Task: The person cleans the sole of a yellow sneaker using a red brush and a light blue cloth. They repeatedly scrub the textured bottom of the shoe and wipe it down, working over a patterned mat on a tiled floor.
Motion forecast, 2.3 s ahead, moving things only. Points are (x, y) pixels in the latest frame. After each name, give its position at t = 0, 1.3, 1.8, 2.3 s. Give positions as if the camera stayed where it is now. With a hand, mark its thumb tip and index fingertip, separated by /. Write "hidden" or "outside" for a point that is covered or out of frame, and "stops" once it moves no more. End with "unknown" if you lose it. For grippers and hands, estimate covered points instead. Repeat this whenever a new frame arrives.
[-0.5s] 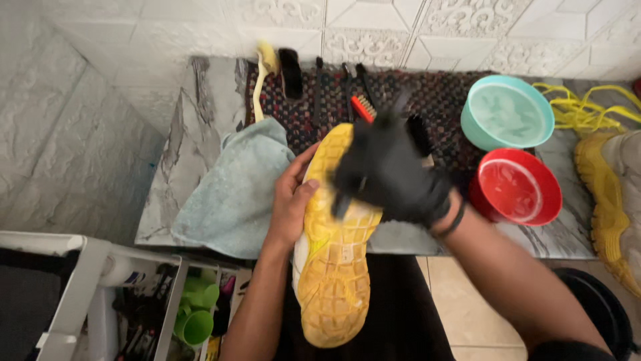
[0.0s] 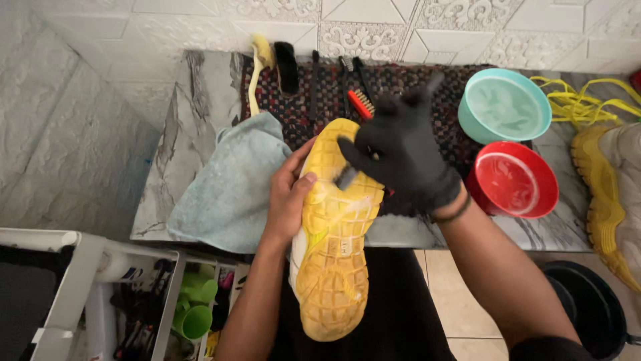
small dark scrub brush: (390, 130) (411, 190) (454, 164) (410, 173)
right hand: (338, 170)/(356, 171) (377, 196)/(393, 198) (402, 160)/(416, 185) (378, 178)/(392, 186)

